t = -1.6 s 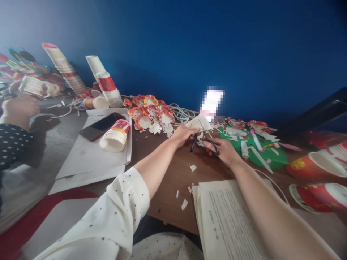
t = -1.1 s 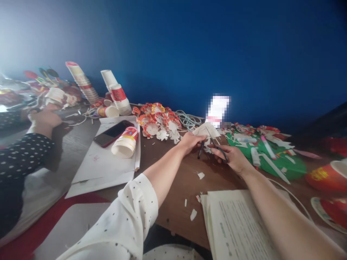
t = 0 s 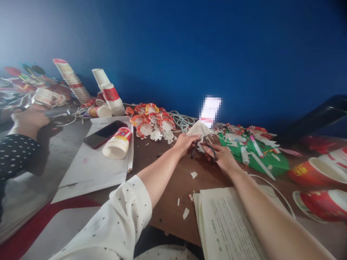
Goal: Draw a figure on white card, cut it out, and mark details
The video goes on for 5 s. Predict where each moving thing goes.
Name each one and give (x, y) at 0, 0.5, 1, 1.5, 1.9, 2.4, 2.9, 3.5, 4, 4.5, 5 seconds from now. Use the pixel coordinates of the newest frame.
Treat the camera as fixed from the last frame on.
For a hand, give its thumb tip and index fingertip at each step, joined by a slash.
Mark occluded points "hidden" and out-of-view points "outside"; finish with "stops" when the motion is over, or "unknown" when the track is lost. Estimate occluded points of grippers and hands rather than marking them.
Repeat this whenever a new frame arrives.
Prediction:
white card piece: (199, 130) (200, 130) (201, 131) (201, 133) (202, 133) (201, 134) (205, 136) (203, 136) (204, 135) (205, 134) (207, 135)
black-handled scissors: (204, 144) (205, 144) (207, 144) (208, 144) (210, 144) (209, 144) (212, 146) (211, 146) (212, 146) (213, 145) (214, 148)
left hand: (202, 136)/(198, 136) (200, 133)/(198, 135) (201, 133)/(197, 136) (204, 136)/(202, 137) (204, 137)/(203, 138) (205, 137)/(203, 138) (210, 139)/(207, 141) (206, 133)/(203, 138) (208, 135)/(204, 140) (207, 132)/(203, 138) (209, 136)/(204, 137)
right hand: (202, 146)/(199, 145) (203, 144)/(200, 143) (205, 144)/(202, 143) (206, 144)/(209, 151) (206, 144)/(210, 152) (206, 146)/(210, 152) (206, 146)/(209, 152) stops

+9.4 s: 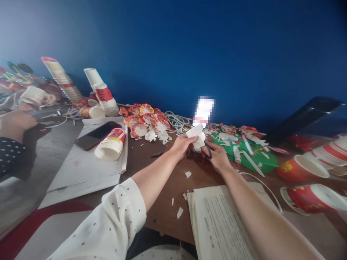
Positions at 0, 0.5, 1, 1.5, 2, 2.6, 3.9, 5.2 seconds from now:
white card piece: (196, 134) (196, 133) (194, 132) (190, 128) (189, 128) stops
black-handled scissors: (204, 144) (204, 144) (202, 143) (198, 143) stops
left hand: (199, 136)/(197, 136) (199, 135)/(197, 136) (197, 134)/(195, 133) (190, 128)/(187, 129) (195, 132)/(192, 134) stops

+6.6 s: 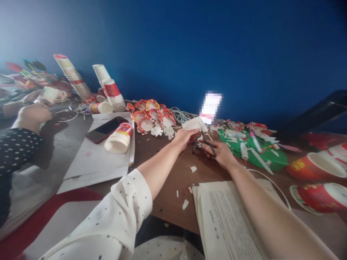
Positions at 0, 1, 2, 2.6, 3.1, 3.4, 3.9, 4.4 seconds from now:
white card piece: (195, 125) (195, 126) (195, 126) (196, 126) (200, 129) (200, 130) (200, 132) (200, 134)
right hand: (201, 144)/(198, 142) (201, 144)/(198, 143) (201, 143)/(198, 142) (201, 143)/(198, 142) (204, 141)/(201, 139) (204, 141)/(203, 144) (204, 143)/(208, 151) (205, 145)/(209, 153)

